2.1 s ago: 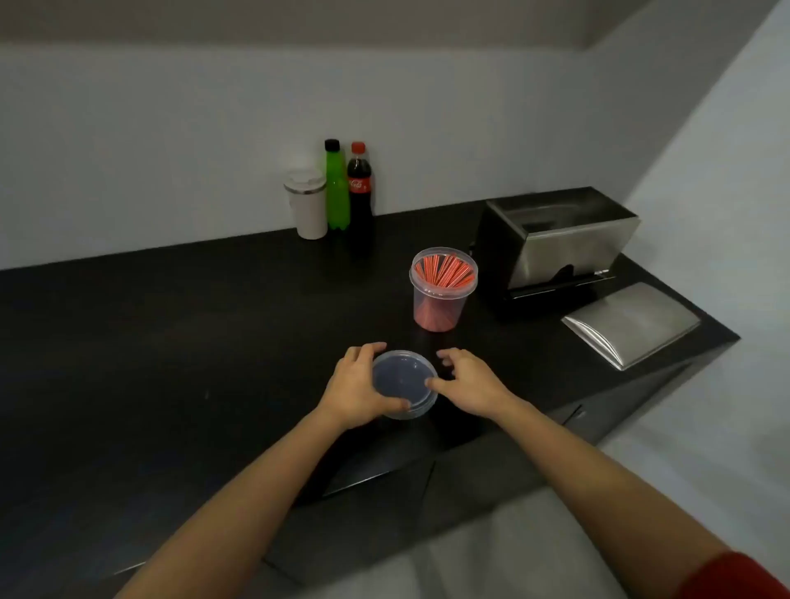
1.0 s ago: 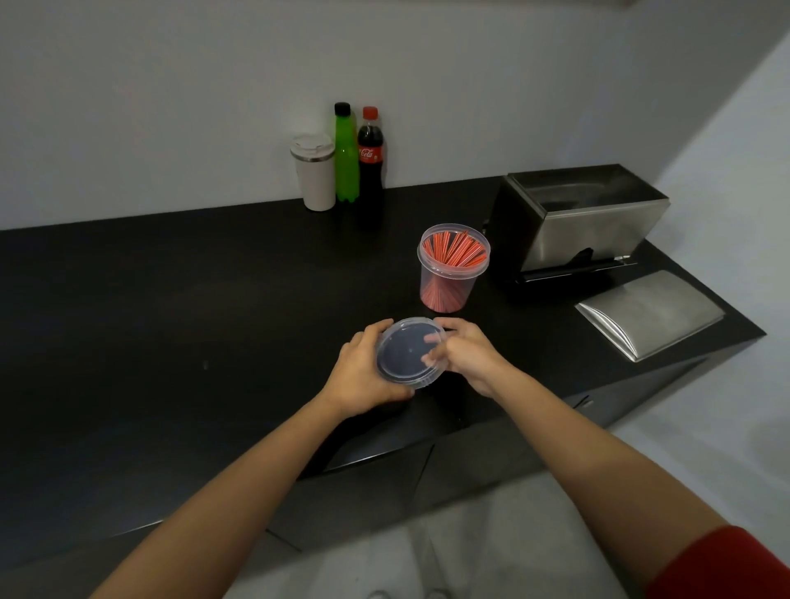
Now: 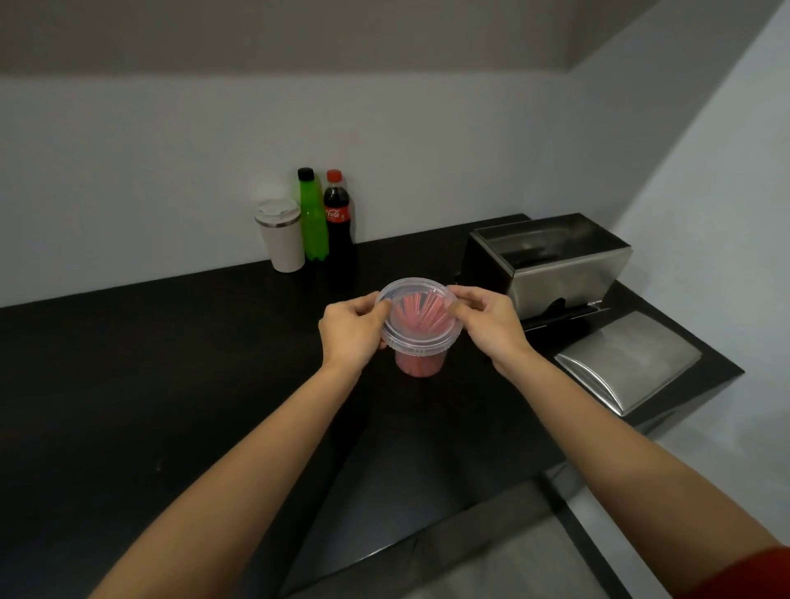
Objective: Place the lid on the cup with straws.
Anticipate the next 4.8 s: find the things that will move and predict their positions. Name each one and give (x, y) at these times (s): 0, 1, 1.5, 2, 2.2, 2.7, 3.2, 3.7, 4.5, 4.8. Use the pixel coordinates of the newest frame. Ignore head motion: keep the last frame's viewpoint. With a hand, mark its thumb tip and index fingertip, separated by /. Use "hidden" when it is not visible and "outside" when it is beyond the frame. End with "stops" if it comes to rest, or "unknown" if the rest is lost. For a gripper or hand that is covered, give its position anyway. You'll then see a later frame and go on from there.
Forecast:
left hand: (385, 298)/(377, 288) (402, 290)/(394, 285) (397, 299)/(391, 292) (398, 297)/(388, 287) (399, 300)/(394, 290) (407, 278)/(404, 300) (404, 281)/(398, 296) (424, 297)/(390, 286) (400, 296)/(381, 310) (401, 296)/(392, 313)
right hand: (444, 300)/(446, 285) (449, 289)/(448, 278) (443, 293)/(441, 283) (443, 292)/(443, 278) (439, 290)/(436, 285) (431, 277)/(439, 308) (434, 277)/(439, 305) (445, 273)/(444, 303) (449, 293)/(457, 309) (436, 287)/(450, 296)

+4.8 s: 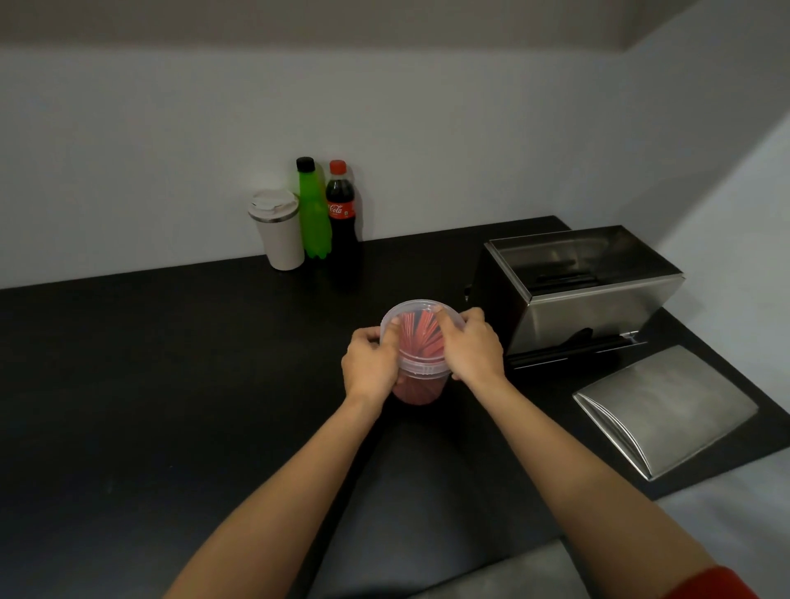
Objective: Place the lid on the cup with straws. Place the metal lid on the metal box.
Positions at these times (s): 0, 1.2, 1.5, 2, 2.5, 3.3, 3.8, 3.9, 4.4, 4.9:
left hand: (394, 315)/(385, 331) (407, 308)/(388, 283) (459, 311)/(443, 276) (628, 392)/(598, 348) (660, 429)/(607, 370) (639, 421)/(578, 384) (636, 410)/(579, 384) (634, 410)/(578, 384) (629, 411)/(577, 388) (622, 408)/(574, 385)
right hand: (437, 307)/(454, 316) (472, 310)/(473, 313) (497, 325)/(496, 322) (652, 394)/(641, 389) (724, 407)/(724, 388) (729, 389)/(734, 375) (727, 371)/(724, 379) (729, 372)/(725, 383) (729, 371)/(733, 390) (735, 373)/(716, 381)

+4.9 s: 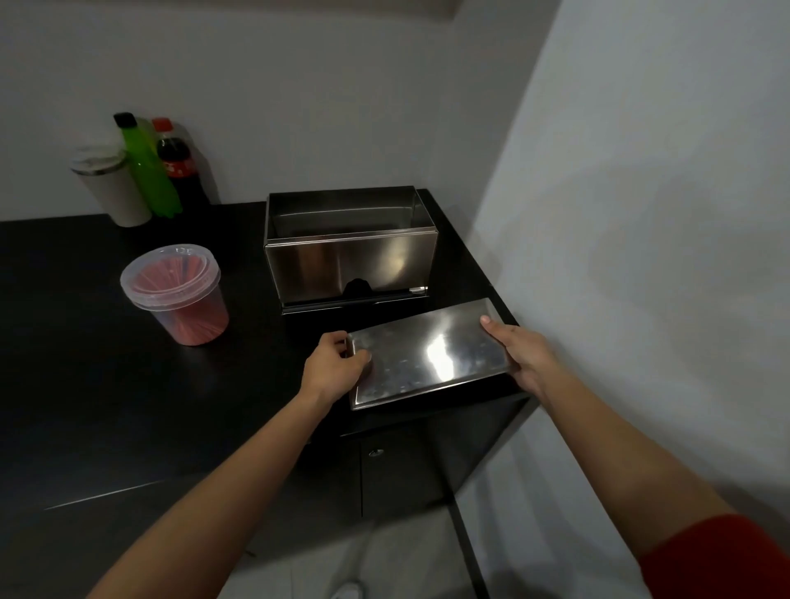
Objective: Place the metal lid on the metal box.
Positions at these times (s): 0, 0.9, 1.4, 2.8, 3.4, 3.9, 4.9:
curved metal lid: (428, 353) (401, 317) (357, 219) (346, 212) stops
left hand: (367, 350)/(343, 332) (327, 306)/(297, 285) (280, 195)/(274, 200) (285, 188)/(269, 210) (287, 190)/(268, 205) (295, 191)/(270, 189) (238, 232)/(211, 195)
right hand: (474, 321)/(479, 332) (469, 284)/(484, 271) (422, 191)/(444, 185) (402, 187)/(419, 189) (399, 189)/(420, 187) (398, 191)/(417, 188) (284, 226)/(296, 201)

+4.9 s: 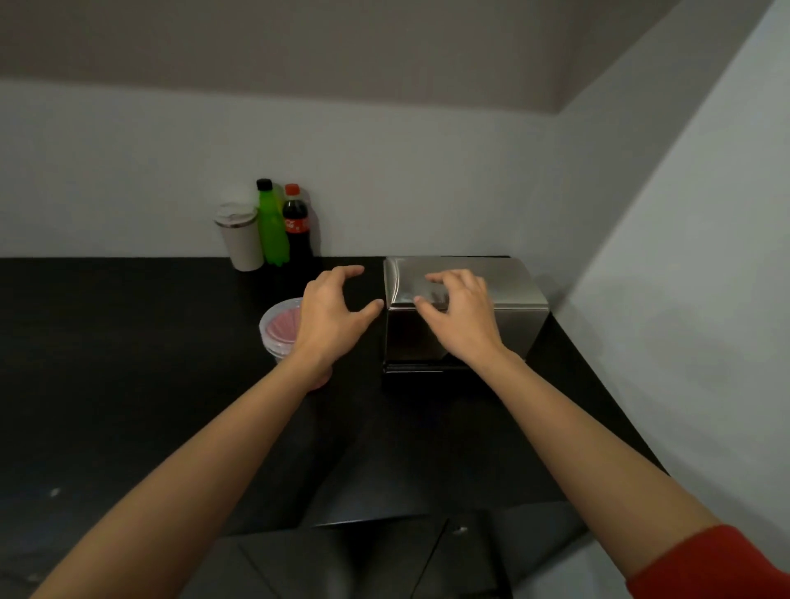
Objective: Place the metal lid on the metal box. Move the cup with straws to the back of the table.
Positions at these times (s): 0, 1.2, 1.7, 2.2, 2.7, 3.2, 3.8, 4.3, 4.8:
clear round plastic lid: (286, 325) (304, 316) (310, 285) (319, 257) (328, 238) (336, 228) (339, 224) stops
clear cup with red straws: (294, 348) (311, 341) (316, 310) (323, 281) (331, 261) (339, 250) (342, 245) stops
left hand: (378, 296)/(357, 262) (302, 352)/(282, 294) (312, 316)/(291, 272) (323, 283)/(305, 250) (331, 265)/(315, 239) (338, 257)/(324, 237) (341, 253)/(328, 233) (340, 261)/(327, 243) (341, 265)/(329, 245)
right hand: (417, 294)/(427, 271) (296, 326)/(332, 298) (300, 295)/(340, 271) (315, 264)/(341, 248) (324, 241)/(346, 231) (333, 229)/(359, 221) (341, 228)/(367, 219) (334, 248)/(364, 235) (340, 252)/(357, 236)

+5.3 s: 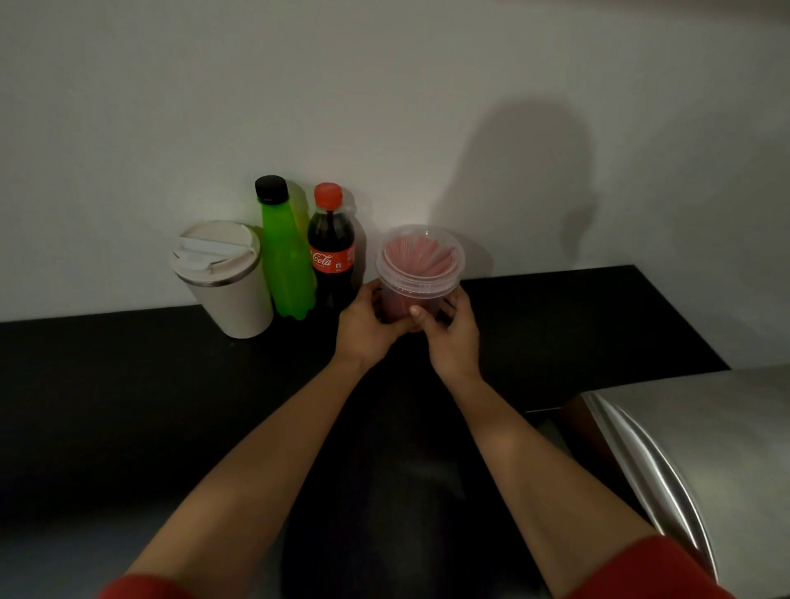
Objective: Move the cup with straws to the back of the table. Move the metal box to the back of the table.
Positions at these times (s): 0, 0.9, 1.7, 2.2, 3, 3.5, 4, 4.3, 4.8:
curved metal lid: (725, 477) (725, 477) (725, 477) (725, 477) (725, 477) (727, 426) (698, 392) (667, 350) (621, 298)
stainless steel dispenser box: (697, 525) (697, 525) (697, 525) (697, 525) (697, 525) (727, 500) (699, 460) (667, 413) (619, 352)
left hand: (420, 320)/(385, 280) (414, 325)/(375, 283) (530, 467)/(492, 393) outside/(645, 528) outside/(612, 540) outside/(587, 524) (654, 582)/(570, 477) (617, 518)/(545, 423) (568, 435)/(508, 357)
right hand: (412, 308)/(438, 275) (419, 313)/(456, 291) (553, 397)/(572, 344) outside outside (777, 590)/outside (746, 543)/(778, 463) (707, 490)/(744, 420) (657, 423)/(695, 364)

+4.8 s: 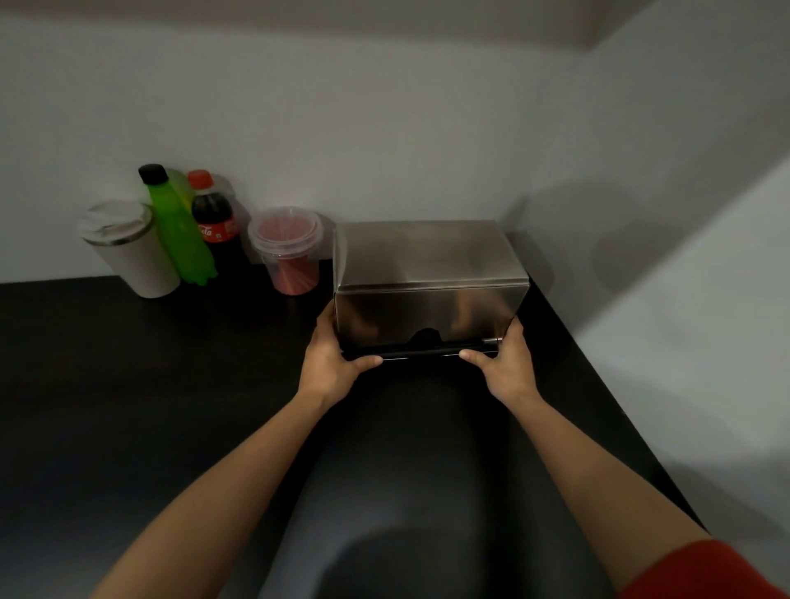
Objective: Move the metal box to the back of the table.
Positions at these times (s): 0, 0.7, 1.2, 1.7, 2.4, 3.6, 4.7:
curved metal lid: (428, 254) (418, 226) (413, 213) stops
stainless steel dispenser box: (427, 296) (418, 266) (413, 252) stops
left hand: (378, 357)/(338, 300) (377, 321)/(341, 279) (374, 306)/(344, 267) (375, 306)/(346, 265) (375, 310)/(348, 265) (372, 310)/(345, 259) (364, 309)/(334, 266)
right hand: (459, 352)/(496, 308) (449, 315)/(482, 272) (443, 299)/(474, 259) (444, 299)/(473, 266) (444, 299)/(472, 266) (443, 299)/(475, 266) (449, 305)/(484, 274)

